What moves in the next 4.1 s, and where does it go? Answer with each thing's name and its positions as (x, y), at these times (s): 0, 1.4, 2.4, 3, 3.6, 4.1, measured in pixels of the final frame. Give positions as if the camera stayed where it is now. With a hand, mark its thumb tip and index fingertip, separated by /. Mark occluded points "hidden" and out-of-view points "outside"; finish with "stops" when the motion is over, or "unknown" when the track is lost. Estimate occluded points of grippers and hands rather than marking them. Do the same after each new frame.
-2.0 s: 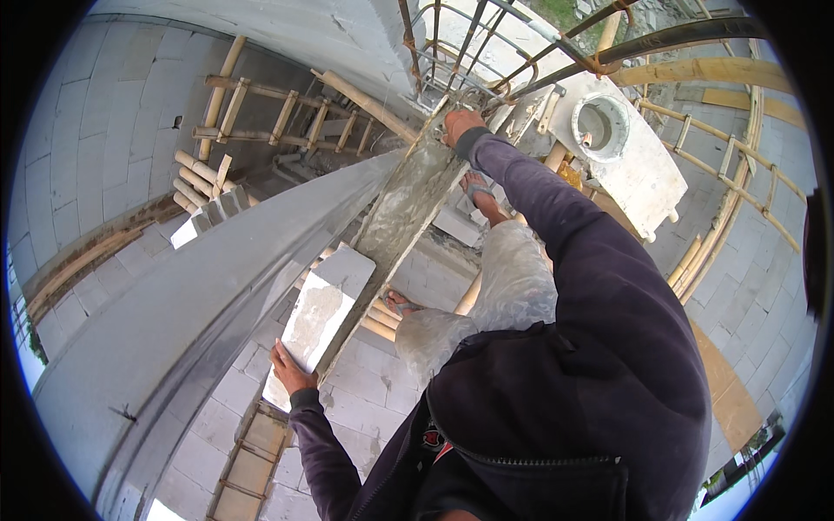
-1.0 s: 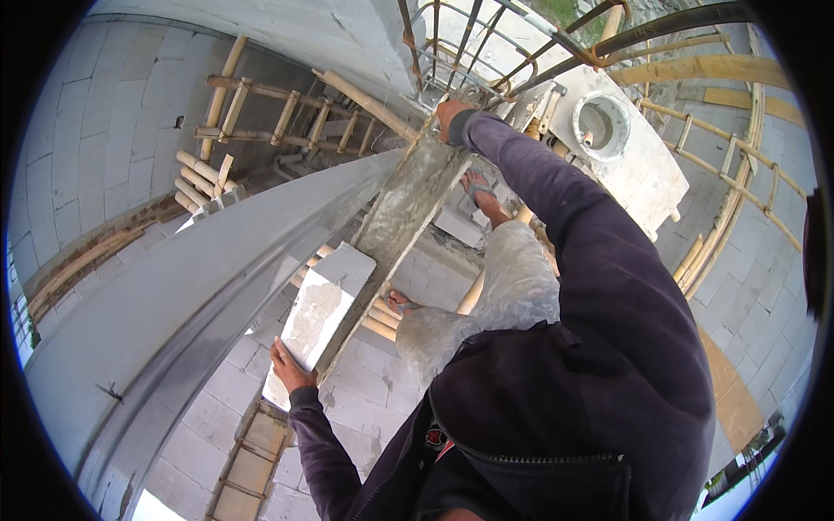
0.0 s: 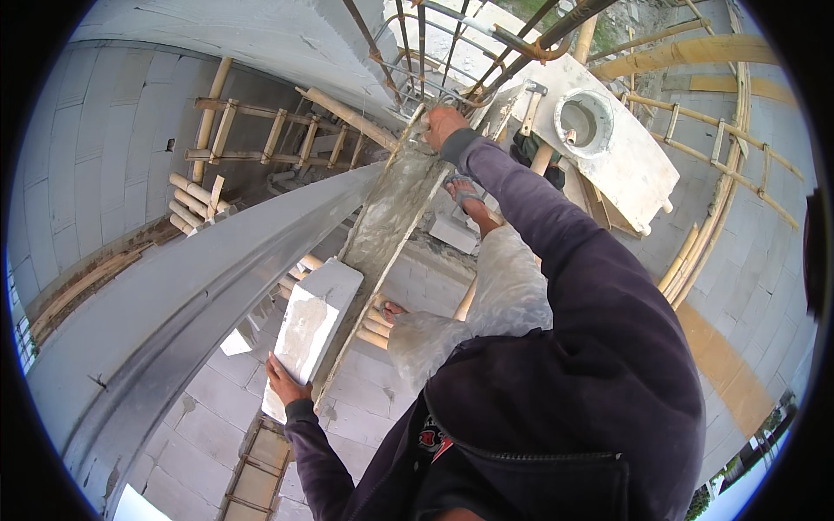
white concrete block: (310, 332) (295, 314) (301, 326) stops
metal mortar trowel: (571, 134) (581, 129) (550, 146) (434, 137) (444, 130) (436, 151)
left hand: (308, 382)/(268, 353) (320, 361)/(277, 328) (301, 373)/(261, 349) (311, 369)/(276, 345) (307, 370)/(271, 345) (305, 374)/(266, 349)
right hand: (431, 135)/(430, 127) (574, 147)/(575, 146) (576, 190)/(579, 181) (485, 155)/(486, 141) (494, 157)/(493, 142) (466, 201)/(466, 191)

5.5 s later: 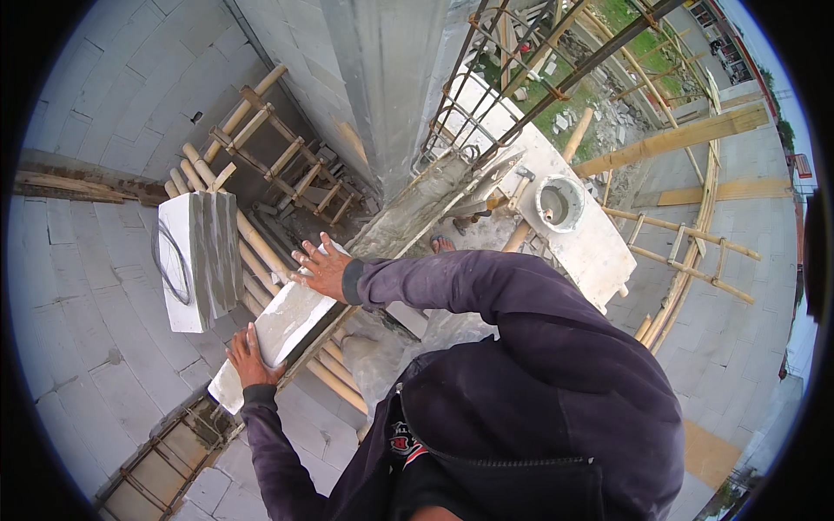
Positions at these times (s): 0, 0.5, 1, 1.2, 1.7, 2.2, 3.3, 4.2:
white concrete block: (284, 319) (289, 318) (368, 248) (384, 227) (388, 218) (391, 212) (397, 211) (384, 226)
left hand: (281, 369)/(248, 325) (275, 382)/(247, 333) (343, 332)/(325, 263) (369, 296)/(351, 232) (373, 271)/(364, 214) (375, 269)/(368, 214) (378, 271)/(369, 215) (339, 314)/(304, 272)
right hand: (329, 287)/(292, 271) (358, 277)/(309, 256) (465, 198)/(418, 153) (479, 172)/(436, 132) (472, 163)/(431, 134) (470, 166)/(431, 139) (462, 162)/(430, 147) (475, 167)/(435, 138)

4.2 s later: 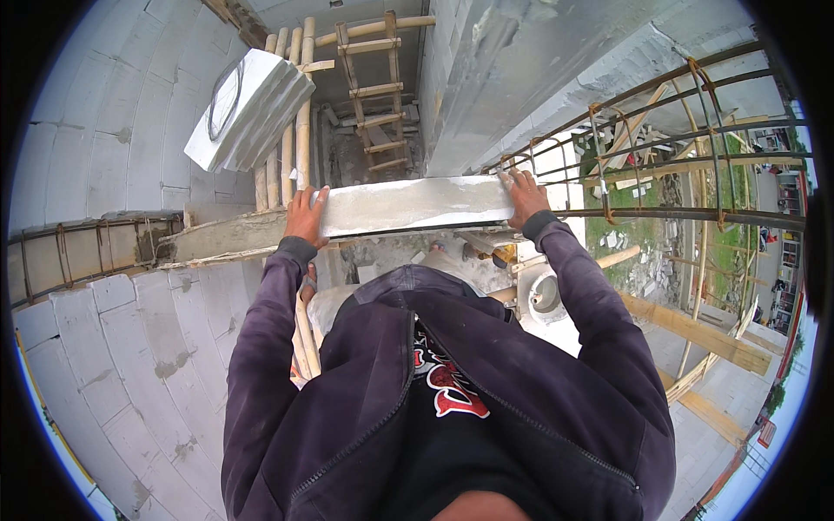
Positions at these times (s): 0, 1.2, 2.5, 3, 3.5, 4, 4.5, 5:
white concrete block: (410, 206) (395, 217) (395, 223) stops
left hand: (323, 241)/(325, 189) (324, 217)/(303, 202) (340, 237)/(306, 196) (330, 249)/(315, 204) (330, 248)/(315, 202) (330, 253)/(314, 207) (330, 250)/(315, 201) (330, 245)/(315, 198)
right hand: (513, 221)/(502, 174) (527, 213)/(523, 190) (528, 241)/(531, 212) stops

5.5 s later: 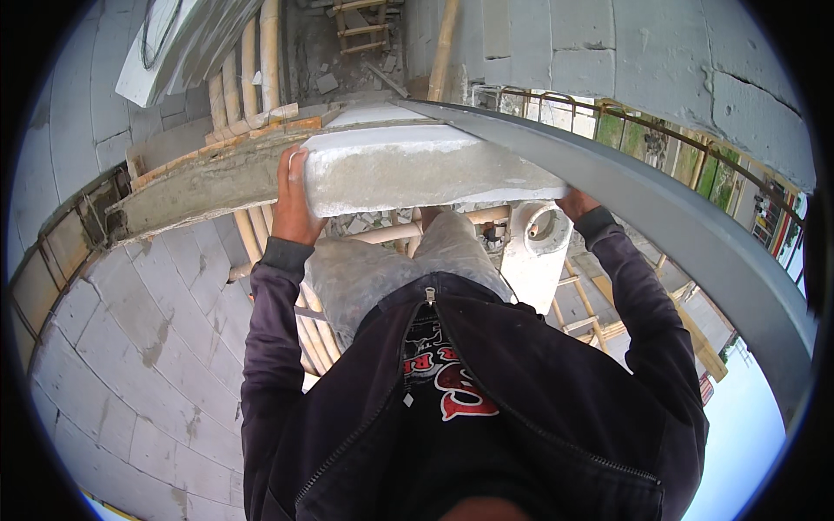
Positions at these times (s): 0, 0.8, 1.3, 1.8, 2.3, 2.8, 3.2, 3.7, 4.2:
white concrete block: (420, 172) (418, 176) (419, 173) (425, 170) (425, 171) (429, 170) (430, 162) (440, 141) (439, 136)
left hand: (330, 201)/(305, 147) (333, 200)/(305, 151) (334, 202)/(306, 151) (338, 203)/(306, 149) (344, 206)/(295, 175) (335, 200)/(308, 175) (333, 195)/(306, 171) (342, 204)/(352, 125) (336, 197)/(346, 127)
right hand: (553, 197)/(567, 163) (547, 199)/(564, 166) (547, 203)/(565, 170) (547, 202)/(564, 168) (554, 202)/(571, 168) (556, 196)/(572, 163) (550, 197)/(566, 163) (555, 185)/(563, 133) (557, 179)/(564, 132)

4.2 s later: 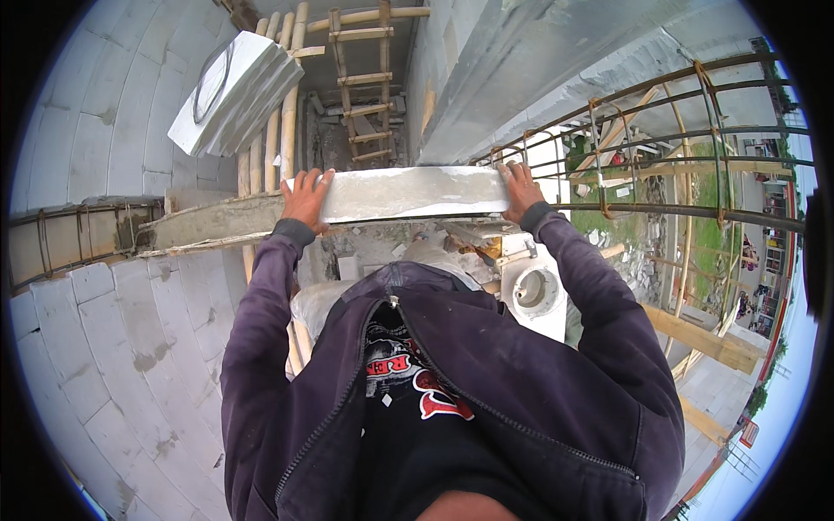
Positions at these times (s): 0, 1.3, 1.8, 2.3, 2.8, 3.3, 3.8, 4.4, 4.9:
yellow spirit level: hidden hidden (68, 397) (166, 319) (317, 235) (426, 181) stops
left hand: (321, 230)/(329, 172) (81, 327)/(68, 326) unknown
right hand: (508, 211)/(501, 165) (418, 217)/(426, 218) (340, 228)/(345, 217) (400, 244)/(408, 236) (476, 274)/(485, 270) (491, 297)/(498, 296) (494, 283)/(501, 283) (519, 201)/(541, 179) (521, 191)/(536, 176)

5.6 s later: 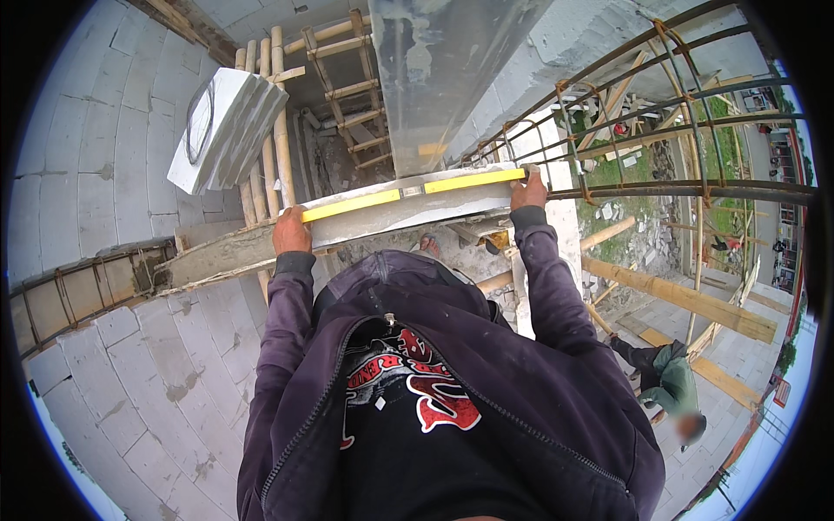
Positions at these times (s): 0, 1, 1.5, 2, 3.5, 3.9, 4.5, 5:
white concrete block: (412, 206) (412, 206) (412, 206) (412, 206) (412, 206) (412, 206) (402, 204) (395, 204)
yellow spirit level: (412, 191) (414, 190) (420, 187) (258, 318) hidden hidden hidden hidden
left hand: (301, 222)/(302, 212) (281, 221)/(287, 205) (295, 218)/(285, 195) (245, 337)/(242, 327) unknown
right hand: (515, 183)/(524, 167) (512, 186)/(523, 164) (483, 187)/(476, 169) (361, 252)/(341, 233) (300, 270)/(294, 251) (453, 226)/(459, 205) (497, 217)/(485, 164) (489, 212)/(477, 166)

